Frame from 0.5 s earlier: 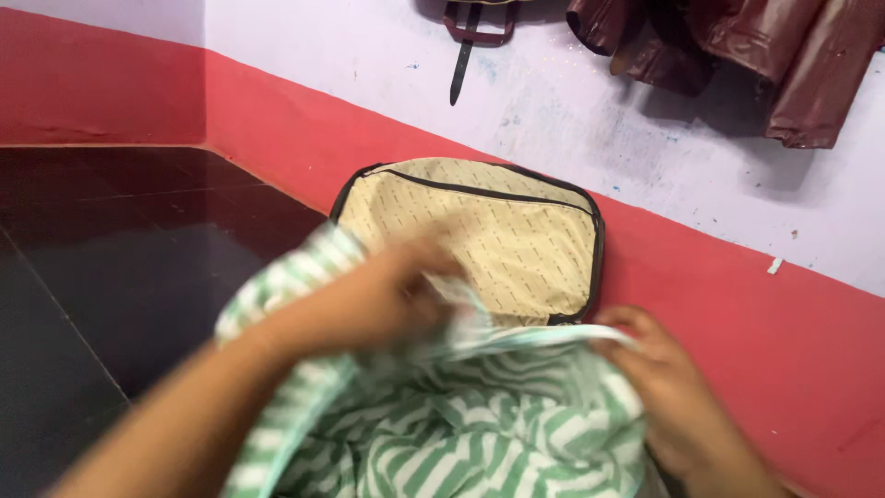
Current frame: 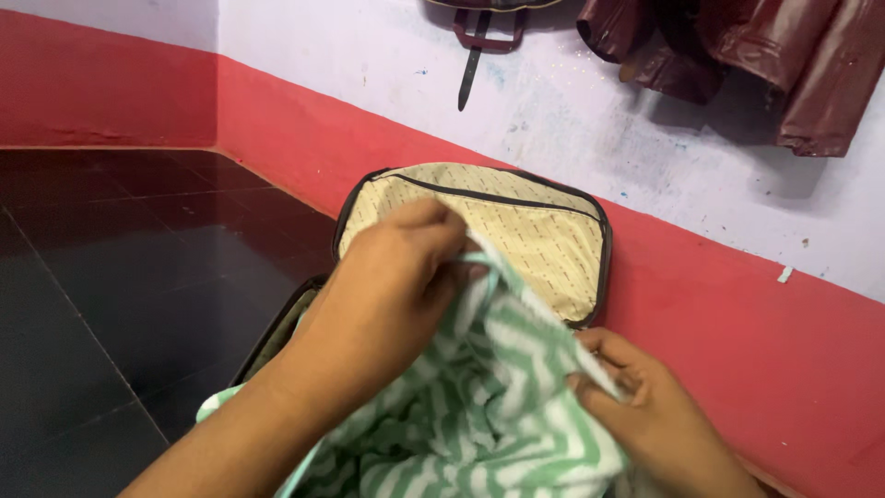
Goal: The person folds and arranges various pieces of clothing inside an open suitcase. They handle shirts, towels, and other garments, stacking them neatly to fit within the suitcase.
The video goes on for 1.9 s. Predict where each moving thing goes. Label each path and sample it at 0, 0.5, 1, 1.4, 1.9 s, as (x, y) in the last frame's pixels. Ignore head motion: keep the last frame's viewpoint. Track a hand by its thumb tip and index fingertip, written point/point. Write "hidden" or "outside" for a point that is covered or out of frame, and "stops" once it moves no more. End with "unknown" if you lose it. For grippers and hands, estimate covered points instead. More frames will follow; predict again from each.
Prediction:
green and white striped towel: (463, 408) (430, 355) (474, 408) (352, 412) (342, 408)
left hand: (468, 268)/(463, 254) (406, 132)/(399, 125) (472, 196)/(452, 196) (453, 358)/(440, 348) (430, 396)/(434, 374)
right hand: (568, 383)/(558, 352) (617, 391)/(602, 369) (668, 354)/(661, 330) (500, 397)/(478, 366) (446, 389)/(455, 368)

